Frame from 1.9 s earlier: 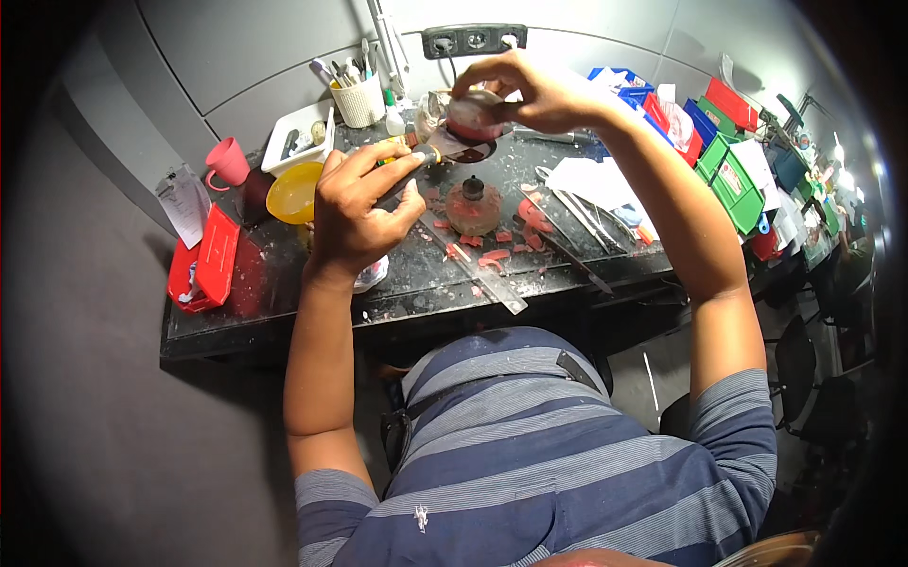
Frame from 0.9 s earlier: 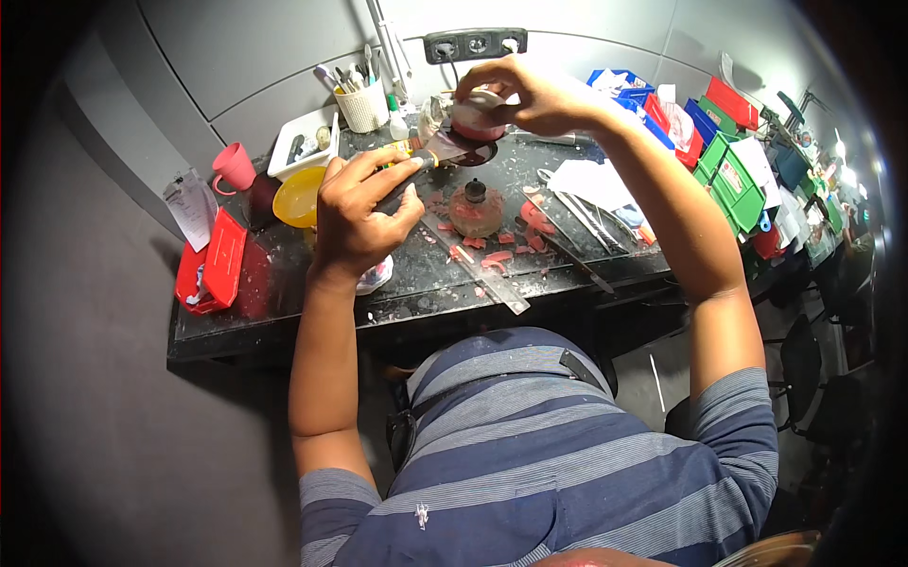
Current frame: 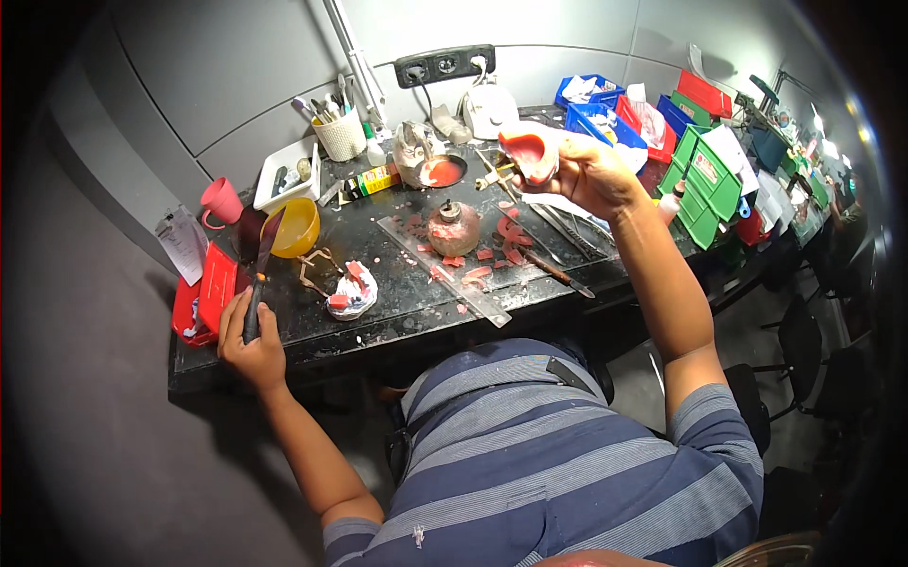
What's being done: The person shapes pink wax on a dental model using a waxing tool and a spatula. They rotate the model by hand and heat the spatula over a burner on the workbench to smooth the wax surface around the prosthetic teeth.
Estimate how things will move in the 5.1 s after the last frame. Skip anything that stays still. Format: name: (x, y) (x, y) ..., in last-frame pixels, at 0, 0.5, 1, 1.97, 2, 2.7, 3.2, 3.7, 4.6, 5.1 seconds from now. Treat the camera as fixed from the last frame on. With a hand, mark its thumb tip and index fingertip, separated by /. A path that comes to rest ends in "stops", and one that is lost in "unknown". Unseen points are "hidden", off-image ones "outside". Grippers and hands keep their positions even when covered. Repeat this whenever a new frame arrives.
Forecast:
dental model with pink wax rim and brass hinge: (529, 153) (529, 227) (514, 291) (512, 338) (515, 346) (432, 339) (427, 329) (426, 324) (432, 333) (434, 336)
wide spatula with black and orange handle: (261, 275) (270, 278) (265, 283) (279, 281) stops
thin metal wax carver: (536, 241) (536, 241) (536, 241) (536, 241) (536, 241) (532, 234) (541, 232) (579, 294) (557, 334) (553, 348)
left hand: (258, 307)/(248, 289) (273, 311)/(261, 293) (275, 318)/(258, 295) (339, 355)/(338, 304) (365, 358)/(384, 302) (363, 317)/(465, 294) (343, 303)/(415, 266) (365, 313)/(412, 279) (397, 341)/(421, 296) (396, 353)/(419, 312)
right hand: (557, 137)/(519, 138) (557, 200)/(516, 203) (536, 250)/(487, 264) (504, 284)/(471, 306) (501, 289)/(470, 314) (553, 253)/(559, 249) (569, 248)/(567, 241) (526, 302)/(523, 286) (482, 338)/(484, 320) (480, 342)/(481, 325)

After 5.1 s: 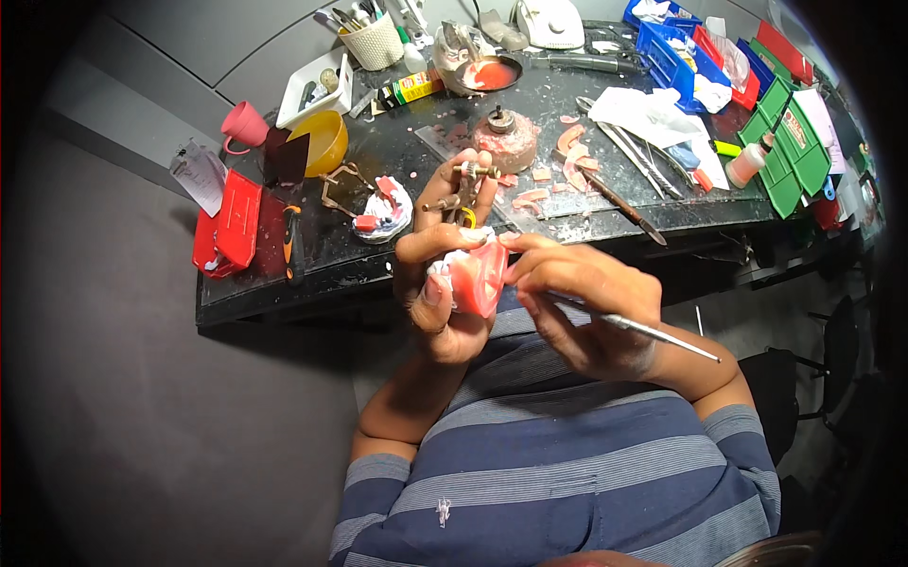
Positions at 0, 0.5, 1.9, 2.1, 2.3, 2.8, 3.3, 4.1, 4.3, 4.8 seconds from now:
dental model with pink wax rim and brass hinge: (471, 275) (473, 274) (448, 219) (454, 227) (444, 231) (448, 235) (429, 212) (445, 241) (449, 232) (470, 207)
thin metal wax carver: (624, 323) (629, 314) (650, 134) (638, 153) (622, 166) stops
flat steel waxing tool: (629, 153) (629, 153) (629, 153) (629, 153) (629, 153) (629, 153) (629, 153) (654, 165) (686, 122) (697, 208)
left hand: (420, 295)/(454, 243) (404, 278)/(437, 234) (375, 199)/(464, 163) (368, 198)/(461, 169) (360, 199)/(457, 169) (378, 189)/(475, 178) (363, 195)/(455, 163) (347, 213)/(435, 177) (348, 204)/(446, 167) (397, 181)/(475, 161)
right hand: (529, 284)/(531, 265) (530, 286)/(531, 262) (628, 166)/(652, 181) (635, 176)/(668, 180) (641, 186)/(661, 180) (628, 207)/(639, 204) (661, 157)/(664, 155) (687, 181)/(675, 156) (695, 142)/(687, 137) (634, 194)/(622, 173)

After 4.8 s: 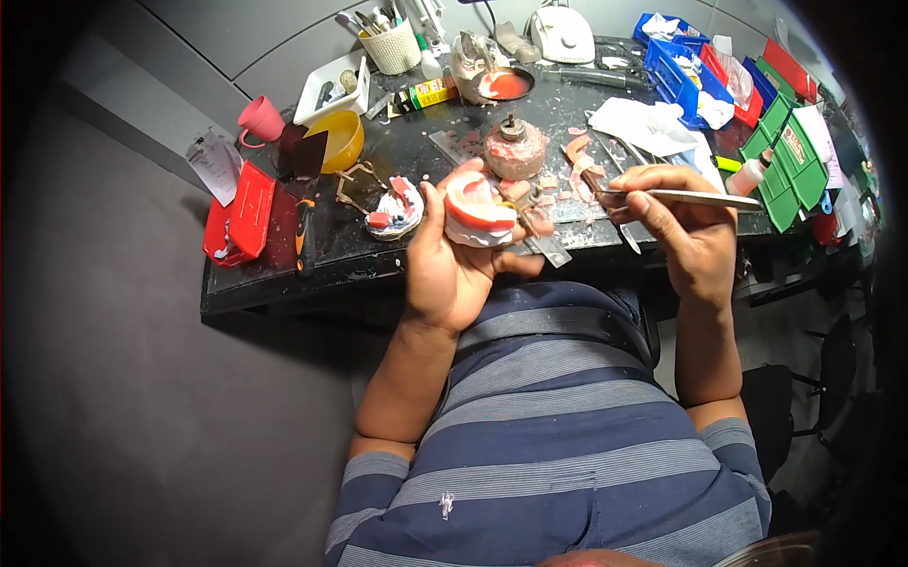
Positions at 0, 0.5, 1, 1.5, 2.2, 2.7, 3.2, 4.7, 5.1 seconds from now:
dental model with pink wax rim and brass hinge: (480, 210) (521, 262) (514, 260) (513, 259) (511, 258) (508, 253) (483, 247) (495, 245) (471, 229)
flat steel waxing tool: (681, 197) (628, 268) (625, 263) (616, 307) (619, 299) (613, 306) (705, 147) (633, 289) (701, 174)
left hand: (412, 181)/(486, 166) (438, 185)/(542, 243) (429, 180)/(535, 243) (431, 179)/(531, 245) (428, 179)/(531, 242) (426, 181)/(527, 235) (399, 187)/(523, 202) (543, 277)/(461, 202) (383, 225)/(485, 188)
right hand: (635, 202)/(625, 182) (565, 260)/(559, 239) (562, 261)/(557, 242) (561, 283)/(553, 278) (571, 276)/(550, 265) (565, 293)/(541, 284) (665, 151)/(666, 147) (569, 261)/(567, 238) (655, 180)/(649, 175)

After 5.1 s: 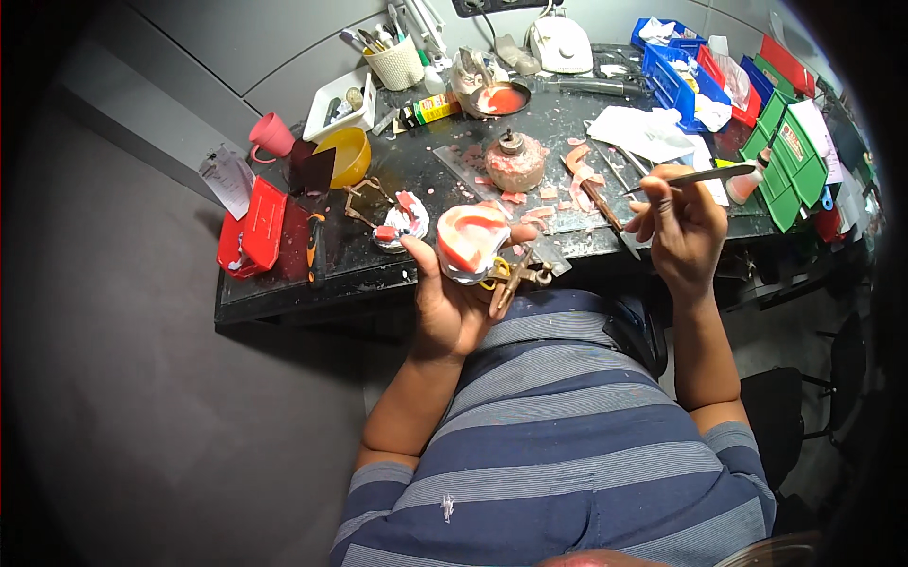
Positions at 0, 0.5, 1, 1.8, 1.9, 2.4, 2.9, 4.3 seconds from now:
dental model with pink wax rim and brass hinge: (472, 241) (491, 278) (490, 282) (500, 279) (501, 280) (500, 275) (477, 267) (501, 297)
flat steel waxing tool: (688, 179) (626, 277) (620, 297) (619, 293) (621, 295) (611, 284) (682, 141) (624, 309)
left hand: (389, 239)/(485, 201) (451, 220)/(524, 260) (467, 234)/(530, 265) (419, 218)/(528, 266) (419, 217)/(531, 265) (414, 213)/(531, 270) (402, 216)/(500, 227) (510, 377)/(517, 251)
right hand: (649, 187)/(643, 182) (565, 285)/(560, 267) (559, 307)/(553, 290) (564, 295)/(554, 284) (566, 300)/(555, 292) (561, 289)/(551, 279) (654, 152)/(651, 152) (570, 292)/(566, 274)

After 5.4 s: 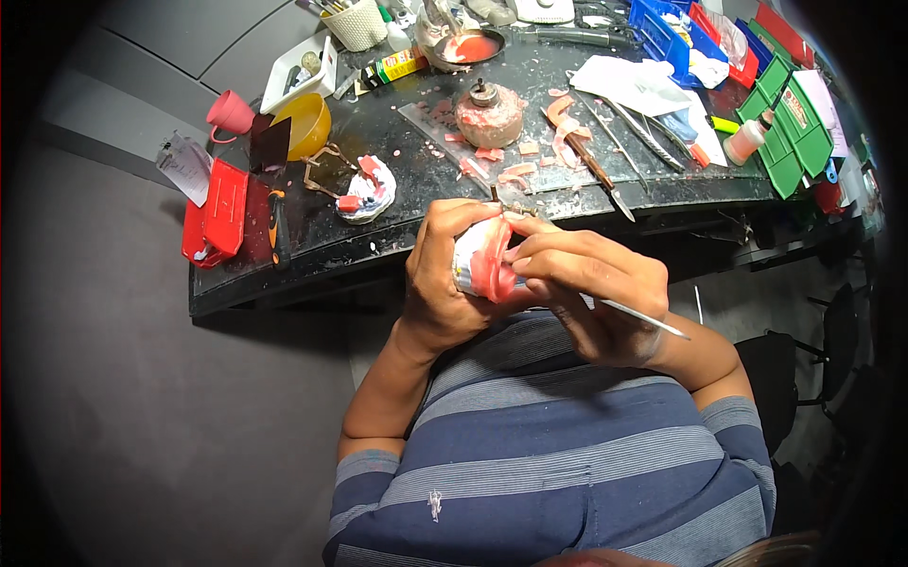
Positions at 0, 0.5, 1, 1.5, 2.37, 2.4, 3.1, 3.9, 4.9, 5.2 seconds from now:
dental model with pink wax rim and brass hinge: (484, 258) (482, 257) (478, 255) (475, 253) (478, 241) (479, 241) (474, 238) (471, 243) (461, 245) (460, 244)
flat steel waxing tool: (603, 302) (598, 284) (589, 323) (617, 258) (591, 255) (591, 255) (593, 256) (600, 255) (575, 279) (575, 273)
left hand: (546, 297)/(489, 206) (540, 294)/(491, 208) (538, 305)/(488, 211) (530, 310)/(480, 206) (419, 213)/(475, 191) (422, 216)/(475, 191) (445, 237)/(467, 196) (388, 207)/(463, 198) (400, 227)/(463, 205) (403, 227)/(461, 205)
right hand: (538, 270)/(528, 253) (534, 272)/(525, 252) (528, 300)/(513, 285) (551, 255)/(537, 241) (526, 236)/(526, 209) (525, 238)/(525, 211) (523, 252)/(519, 237) (532, 231)/(528, 205) (508, 264)/(500, 243) (509, 255)/(501, 235)

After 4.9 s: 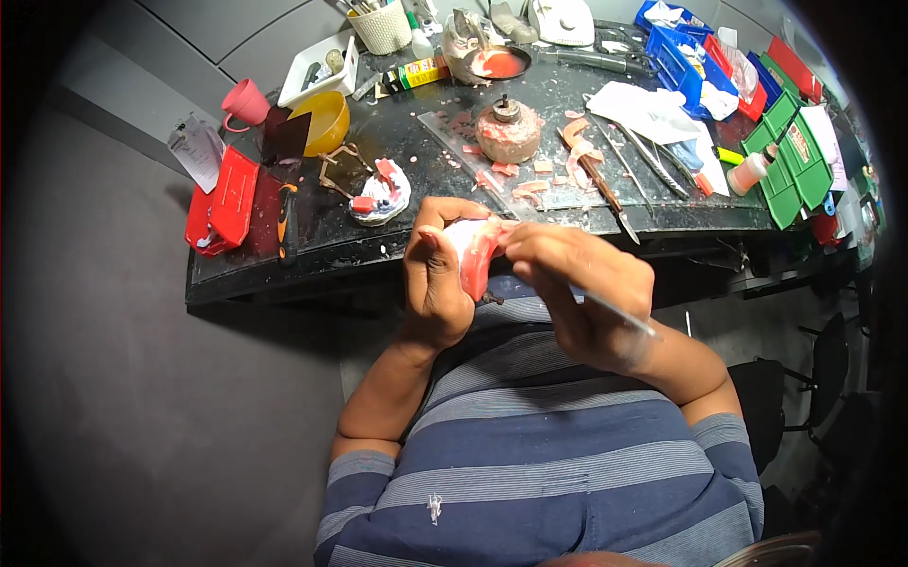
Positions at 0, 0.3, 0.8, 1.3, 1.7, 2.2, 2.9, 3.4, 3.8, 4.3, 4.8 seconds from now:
flat steel waxing tool: (586, 295) (585, 289) (577, 320) (569, 321) (569, 317) (643, 231) (571, 294) (573, 312) (579, 305) (585, 286) (564, 328)
left hand: (420, 232)/(478, 216) (423, 232)/(476, 216) (416, 218)/(478, 213) (415, 199)/(484, 218) (410, 195)/(482, 215) (406, 188)/(495, 212) (408, 189)/(502, 221) (404, 188)/(499, 222) (407, 192)/(493, 222) (414, 193)/(490, 221) (387, 192)/(491, 223)
right hand: (522, 277)/(517, 256) (523, 268)/(518, 247) (520, 280)/(510, 269) (519, 287)/(502, 276) (519, 301)/(498, 277) (580, 251)/(578, 236) (513, 269)/(504, 242) (519, 285)/(504, 262) (528, 274)/(511, 254) (526, 269)/(512, 251) (527, 287)/(500, 283)

